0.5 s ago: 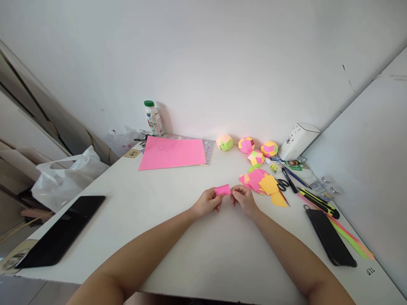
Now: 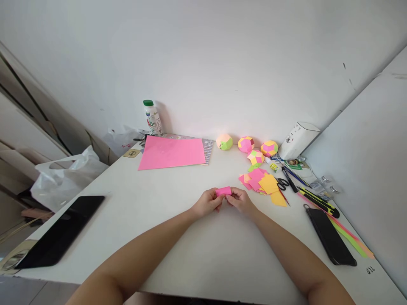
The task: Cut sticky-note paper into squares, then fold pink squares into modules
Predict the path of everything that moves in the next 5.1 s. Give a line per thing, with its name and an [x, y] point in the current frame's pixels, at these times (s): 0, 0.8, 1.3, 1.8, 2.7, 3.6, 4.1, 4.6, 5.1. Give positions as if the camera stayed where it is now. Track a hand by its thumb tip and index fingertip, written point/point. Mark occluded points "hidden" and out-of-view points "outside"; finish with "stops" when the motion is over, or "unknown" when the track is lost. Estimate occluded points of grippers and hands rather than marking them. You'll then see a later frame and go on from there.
left hand: [226, 195]/[223, 199] [226, 195]/[223, 198] [226, 197]/[222, 199] [225, 195]/[221, 198] [223, 190]/[218, 194] [222, 187]/[221, 185] [226, 194]/[224, 197] [225, 194]/[221, 190] [225, 198]/[227, 187]
right hand: [226, 196]/[226, 198] [227, 196]/[227, 196] [228, 196]/[228, 197] [229, 195]/[228, 196] [232, 192]/[234, 196] [232, 193]/[231, 188] [228, 193]/[227, 195] [228, 196]/[230, 201] [228, 194]/[229, 200]

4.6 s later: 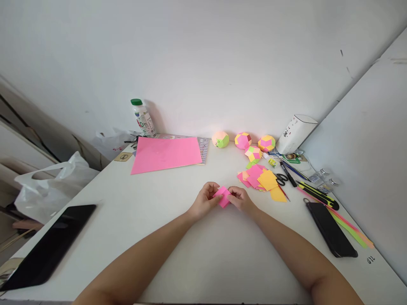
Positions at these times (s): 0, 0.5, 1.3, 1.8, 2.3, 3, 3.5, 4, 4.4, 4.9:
left hand: [224, 194]/[219, 190] [223, 197]/[226, 186] [224, 195]/[228, 192] [225, 196]/[229, 197] [225, 197]/[229, 200] [224, 195]/[224, 198] [225, 193]/[223, 190] [225, 193]/[224, 192] [224, 192]/[222, 194] [220, 188]/[217, 193]
right hand: [226, 196]/[229, 200] [226, 193]/[228, 199] [226, 193]/[227, 193] [225, 194]/[226, 193] [226, 194]/[226, 195] [227, 191]/[224, 193] [225, 194]/[222, 191] [225, 193]/[222, 191] [225, 193]/[223, 195] [225, 193]/[224, 195]

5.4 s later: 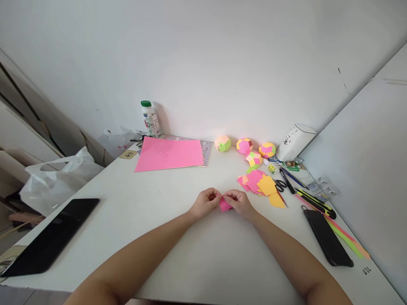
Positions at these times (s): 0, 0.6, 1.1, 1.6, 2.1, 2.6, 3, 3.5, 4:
small pink paper square: [225, 204] [226, 205] [224, 203] [222, 199] [223, 198] [221, 196] [224, 194] [221, 195] [219, 195]
left hand: [223, 197]/[220, 199] [223, 197]/[221, 199] [221, 196]/[217, 198] [218, 191]/[215, 194] [218, 188]/[216, 192] [217, 188]/[217, 198] [221, 192]/[223, 196] [218, 188]/[215, 184] [219, 191]/[218, 185]
right hand: [224, 197]/[222, 199] [225, 196]/[225, 199] [228, 198]/[229, 199] [227, 193]/[228, 194] [228, 192]/[229, 194] [227, 192]/[228, 195] [228, 192]/[230, 193] [226, 196]/[229, 196] [223, 202]/[226, 200]

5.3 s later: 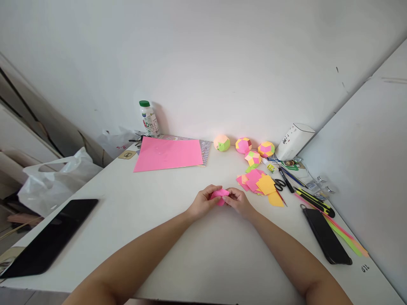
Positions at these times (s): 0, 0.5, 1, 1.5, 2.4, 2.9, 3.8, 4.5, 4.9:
left hand: [222, 197]/[224, 189] [223, 198]/[225, 190] [223, 197]/[228, 194] [224, 198]/[229, 194] [223, 199]/[226, 203] [223, 199]/[226, 198] stops
right hand: [223, 197]/[224, 198] [224, 196]/[223, 197] [225, 194]/[227, 195] [226, 195]/[226, 193] [226, 195]/[228, 198] [226, 195]/[228, 197] [227, 194]/[229, 197] [230, 189]/[229, 195] [233, 185]/[227, 190]

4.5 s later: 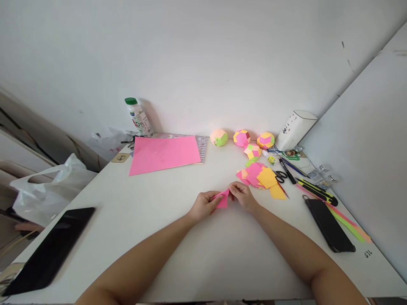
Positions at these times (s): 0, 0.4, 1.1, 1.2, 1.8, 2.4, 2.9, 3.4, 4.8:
left hand: [223, 196]/[226, 197] [222, 194]/[225, 196] [222, 195]/[224, 198] [222, 195]/[224, 197] [224, 196]/[223, 200] [223, 194]/[221, 199] [223, 194]/[219, 200] [222, 193]/[219, 200] [216, 190]/[215, 194]
right hand: [230, 186]/[229, 192] [233, 182]/[227, 187] [226, 191]/[226, 192] stops

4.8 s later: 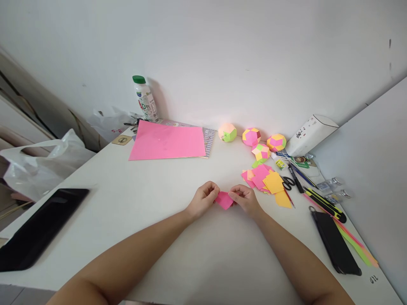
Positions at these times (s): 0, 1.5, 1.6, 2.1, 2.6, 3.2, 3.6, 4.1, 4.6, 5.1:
left hand: [220, 190]/[218, 194] [221, 193]/[219, 195] [223, 194]/[220, 196] [221, 194]/[219, 196] [225, 193]/[220, 196] [225, 191]/[217, 195] [223, 188]/[219, 194] [223, 189]/[222, 189] [226, 198]/[223, 200] [225, 193]/[221, 196]
right hand: [229, 193]/[230, 195] [233, 191]/[235, 193] [229, 194]/[230, 195] [231, 194]/[233, 198] [232, 192]/[234, 196] [237, 187]/[239, 192] [232, 190]/[234, 191] [230, 192]/[233, 196] stops

